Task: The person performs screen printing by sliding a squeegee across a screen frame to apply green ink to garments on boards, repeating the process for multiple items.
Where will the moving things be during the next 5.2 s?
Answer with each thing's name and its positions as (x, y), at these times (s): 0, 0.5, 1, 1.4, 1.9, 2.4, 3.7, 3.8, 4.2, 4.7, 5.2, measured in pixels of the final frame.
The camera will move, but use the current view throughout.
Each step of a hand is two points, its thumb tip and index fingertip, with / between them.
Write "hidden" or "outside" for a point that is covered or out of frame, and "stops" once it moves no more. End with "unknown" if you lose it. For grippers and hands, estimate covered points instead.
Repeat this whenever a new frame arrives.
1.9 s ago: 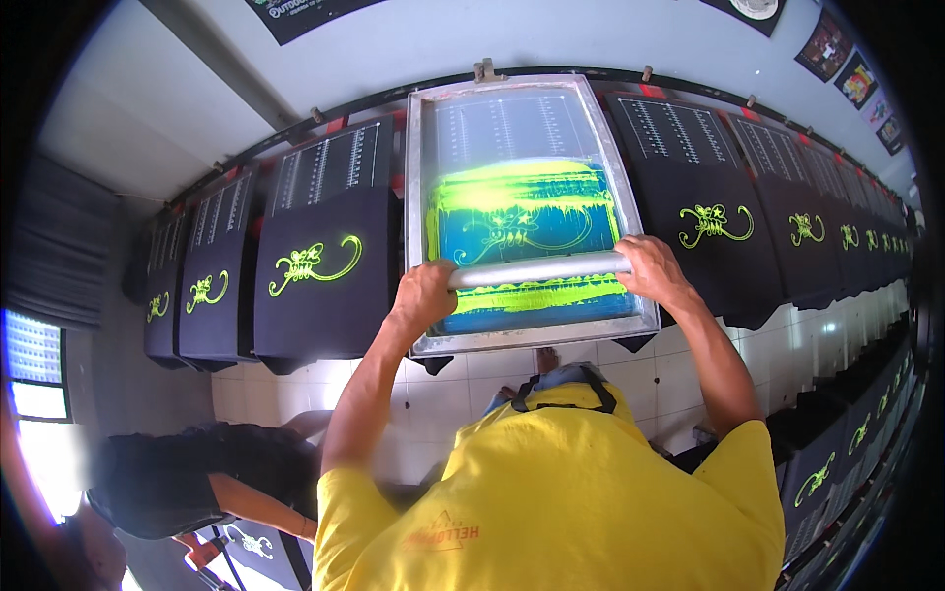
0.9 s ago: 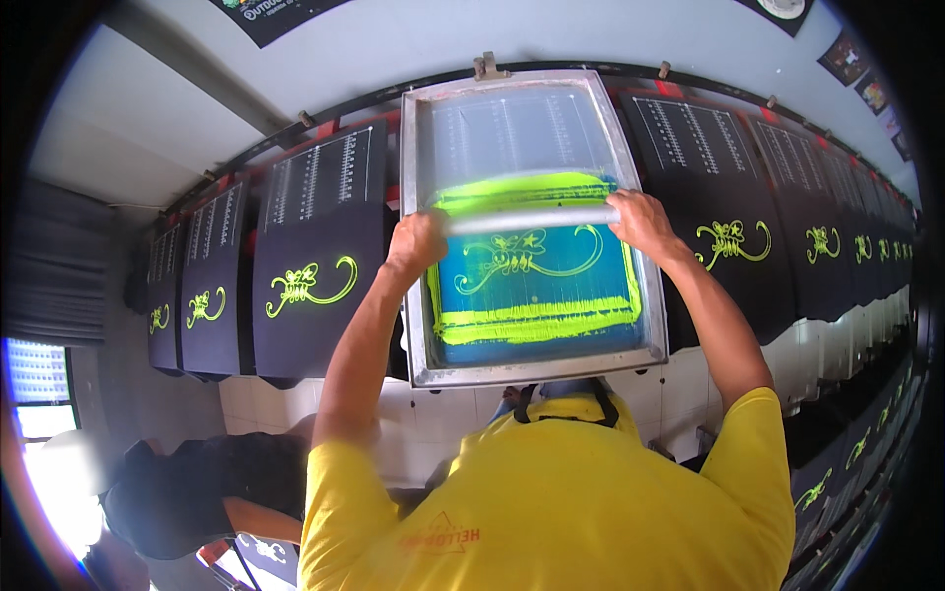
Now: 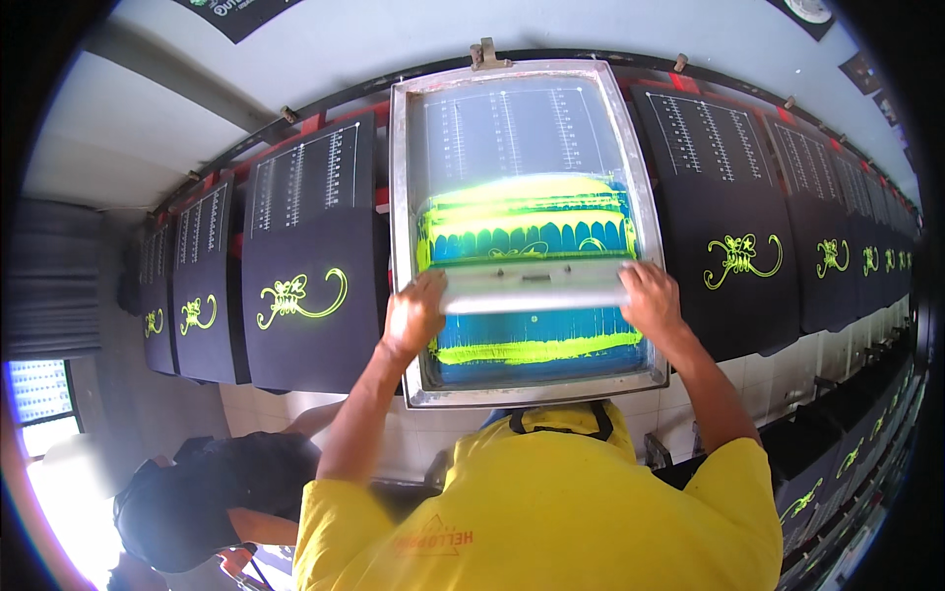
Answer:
metal-handled squeegee: (533, 284) (529, 225) (537, 363) (537, 372) (533, 369) (537, 364) (545, 363) (548, 359) stops
left hand: (432, 299)/(443, 280) (422, 245)/(430, 235) (438, 381)/(449, 358) (448, 400)/(454, 365) (395, 342)/(394, 337) (399, 334)/(399, 342) (407, 326)/(412, 321) (412, 322)/(415, 316) stops
right hand: (629, 288)/(626, 277) (628, 230)/(629, 218) (631, 372)/(626, 353) (602, 402)/(619, 363) (658, 326)/(662, 307) (663, 310)/(662, 296) (677, 314)/(676, 300) stops

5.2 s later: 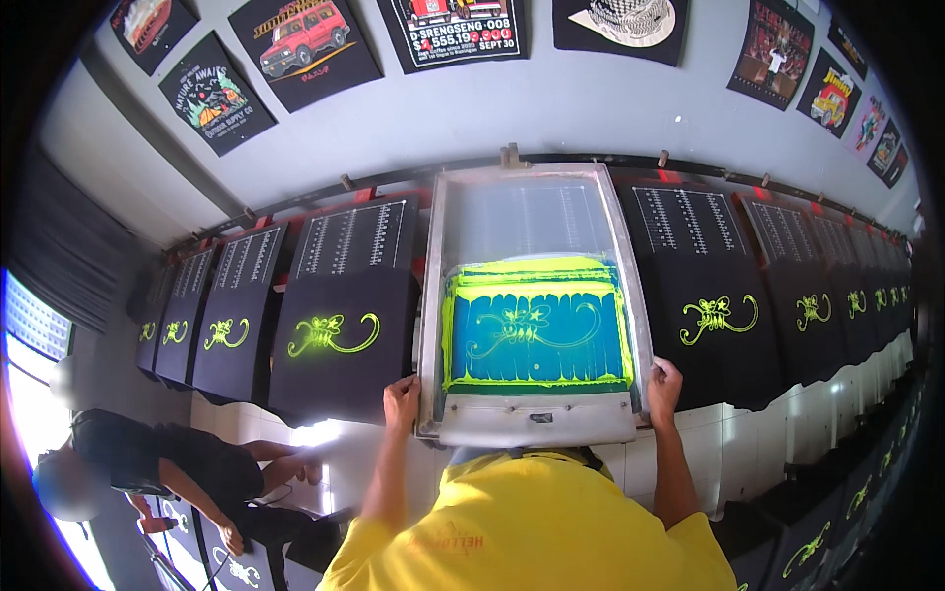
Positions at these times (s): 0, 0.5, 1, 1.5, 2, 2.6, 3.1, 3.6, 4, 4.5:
metal screen printing frame: (532, 293) (524, 292) (513, 299) (513, 299) (523, 296) (523, 297) (525, 300) (526, 301) (527, 300) (529, 293)
metal-handled squeegee: (539, 418) (538, 421) (538, 418) (526, 402) (534, 335) (528, 293) (539, 364) (542, 409) (541, 396) (536, 395)
left hand: (415, 379)/(416, 377) (418, 380)/(416, 379) (469, 443)/(479, 447) (535, 445)/(550, 447) (530, 436)/(546, 452) (529, 441)/(530, 458) (527, 440)/(529, 458) (526, 435)/(525, 454) (527, 435)/(530, 453) (480, 422)/(490, 394)
right hand: (653, 367)/(653, 358) (653, 362)/(652, 357) (587, 433)/(581, 407) (573, 418)/(563, 395) (565, 346)/(560, 329) (556, 299)/(554, 283) (569, 376)/(566, 358) (572, 420)/(570, 402) (569, 410)/(567, 391) (570, 403)/(564, 385)

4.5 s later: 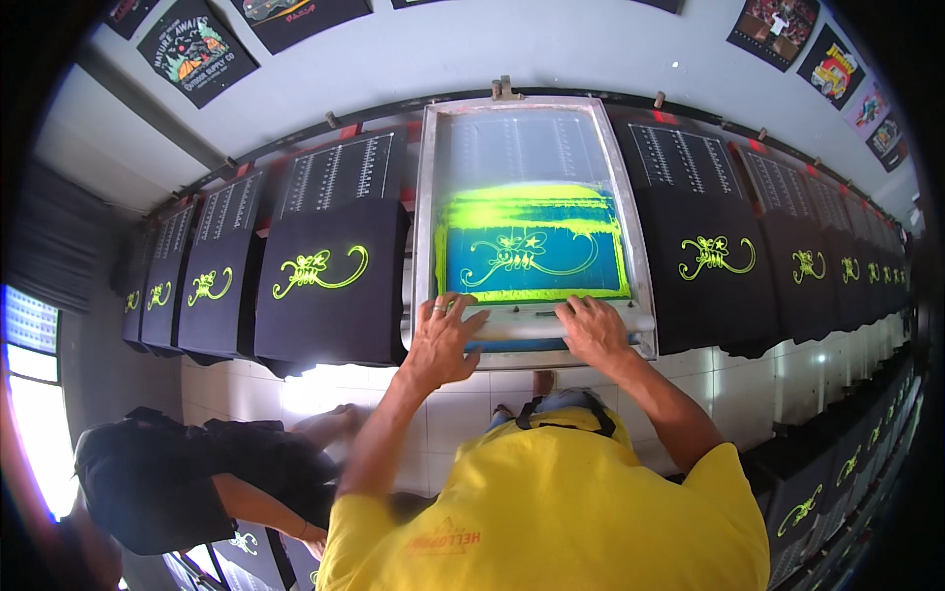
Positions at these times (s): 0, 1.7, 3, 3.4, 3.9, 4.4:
metal-handled squeegee: (534, 321) (541, 305) (538, 298) (536, 339) (541, 343) (530, 350)
left hand: (476, 348)/(486, 318) (452, 312)/(461, 300) (448, 303)/(460, 293) (453, 356)/(466, 328) (470, 373)/(465, 325) (401, 314)/(401, 308)
right hand: (570, 331)/(564, 312) (622, 313)/(617, 293) (621, 307)/(619, 291) (609, 355)/(608, 327) (614, 346)/(625, 314) (643, 308)/(645, 293)

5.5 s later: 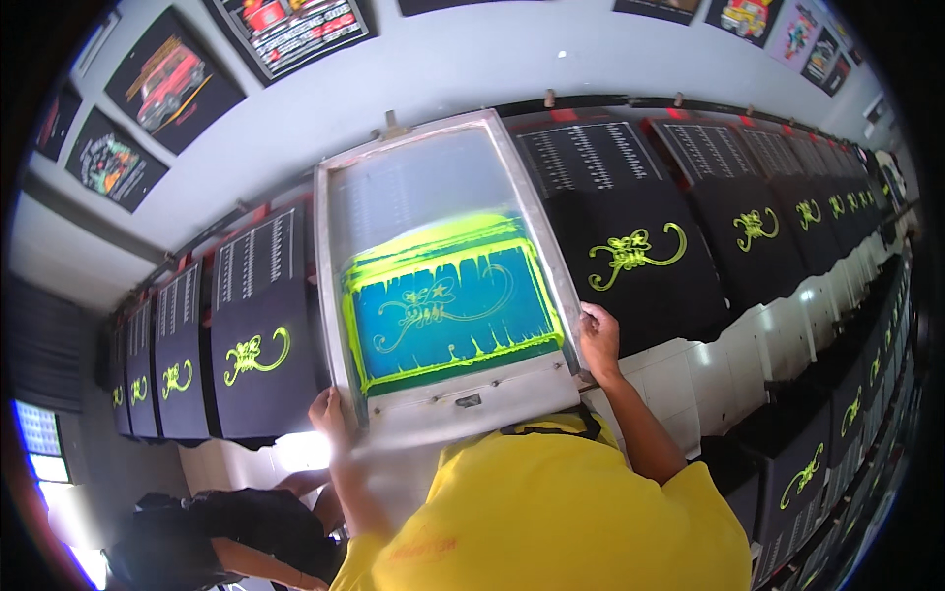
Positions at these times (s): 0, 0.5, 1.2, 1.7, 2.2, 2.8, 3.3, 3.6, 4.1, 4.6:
metal-handled squeegee: (471, 403) (474, 391) (479, 379) (480, 380) (479, 384) (479, 387) (468, 391) (448, 379) (457, 330) (453, 274)
left hand: (334, 387)/(340, 390) (353, 374)/(357, 372) (358, 364)/(362, 362) (361, 363)/(364, 361) (363, 366)/(364, 363) (362, 362)/(363, 368) (379, 419)/(391, 421) (462, 444)/(483, 440) (472, 413)/(495, 417) (469, 415)/(475, 430)
right hand: (581, 314)/(579, 306) (584, 314)/(586, 304) (594, 308)/(592, 297) (597, 310)/(595, 299) (596, 311)/(593, 301) (595, 310)/(594, 297) (513, 415)/(489, 393) (507, 392)/(486, 364) (501, 344)/(486, 325) (484, 282)/(476, 266)

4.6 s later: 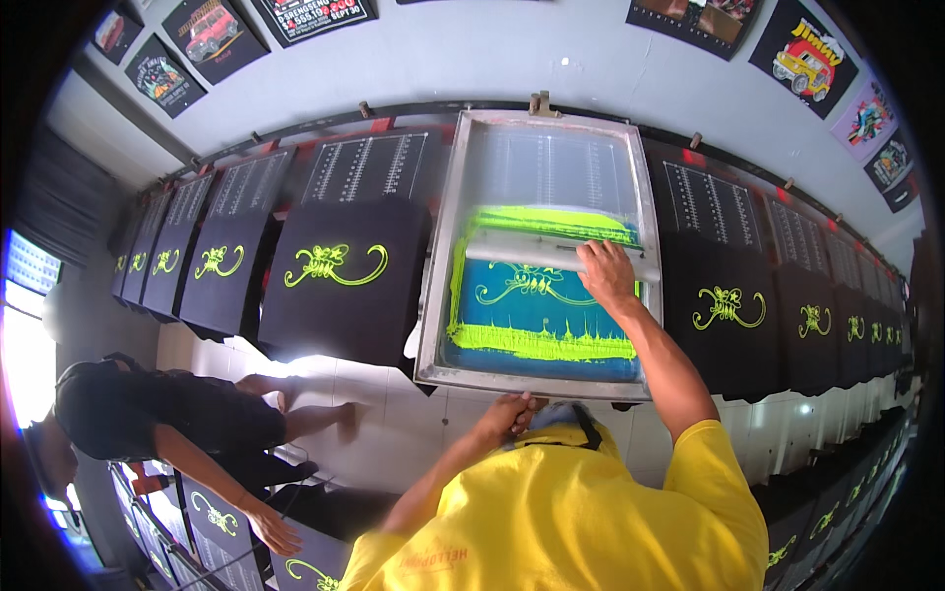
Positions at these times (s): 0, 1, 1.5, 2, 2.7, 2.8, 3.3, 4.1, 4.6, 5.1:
metal-handled squeegee: (557, 253) (552, 329) (550, 337) (553, 344) (552, 347) (551, 348) (555, 248) (545, 341) (553, 246) (553, 317)
left hand: (529, 391)/(533, 407) (533, 390)/(525, 410) (531, 388)/(525, 406) (491, 377)/(493, 346) (461, 348)/(474, 331) (460, 347)/(475, 328) (472, 245)/(482, 237) (455, 339)/(470, 321) (470, 241)/(478, 234) (457, 316)/(473, 299)
right hand: (582, 272)/(583, 255) (583, 348)/(586, 332) (577, 360)/(577, 342) (580, 357)/(577, 341) (632, 363)/(632, 352) (632, 359)/(631, 349) (633, 262)/(633, 256) (628, 355)/(624, 342) (630, 263)/(630, 255) (634, 335)/(635, 323)

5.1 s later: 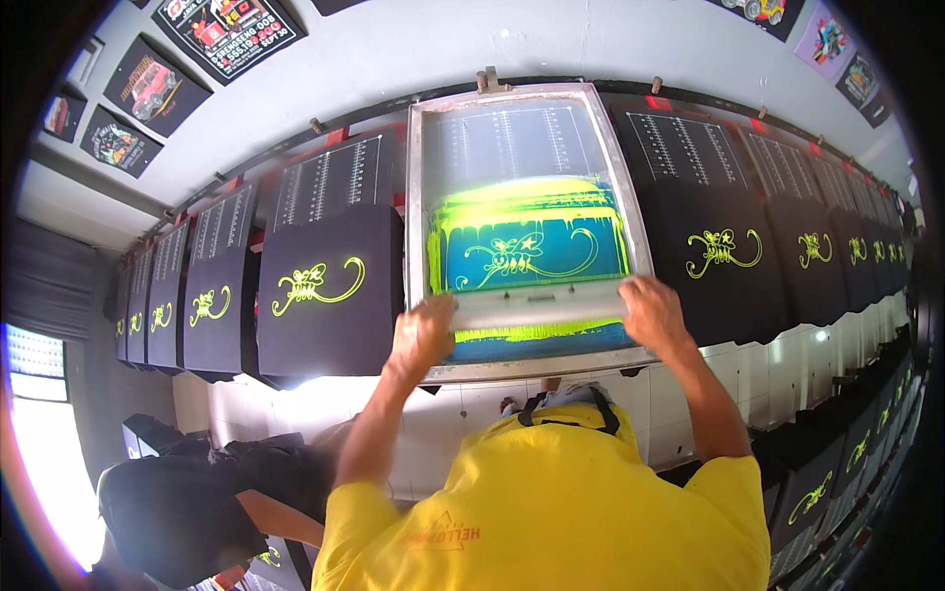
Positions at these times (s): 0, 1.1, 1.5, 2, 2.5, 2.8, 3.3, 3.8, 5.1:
metal screen printing frame: (524, 223) (520, 217) (520, 215) (519, 215) (585, 204) (677, 214) (707, 216) (704, 211) (713, 214)
metal-handled squeegee: (537, 304) (529, 360) (528, 360) (532, 356) (598, 354) (684, 348) (712, 333) (709, 327) (726, 325)
left hand: (442, 323)/(453, 303) (398, 327)/(398, 330) (400, 326)/(397, 335) (397, 322)/(397, 334) (450, 321)/(450, 331) (576, 319)/(569, 324) (621, 309)/(608, 314) (621, 300)/(610, 308) (655, 311)/(649, 304)
right hand: (629, 306)/(627, 293) (649, 316)/(651, 299) (646, 308)/(648, 293) (652, 301)/(648, 287) (708, 295)/(704, 279) (765, 300)/(762, 285) (781, 291)/(776, 279) (777, 285)/(773, 274) (763, 311)/(765, 292)

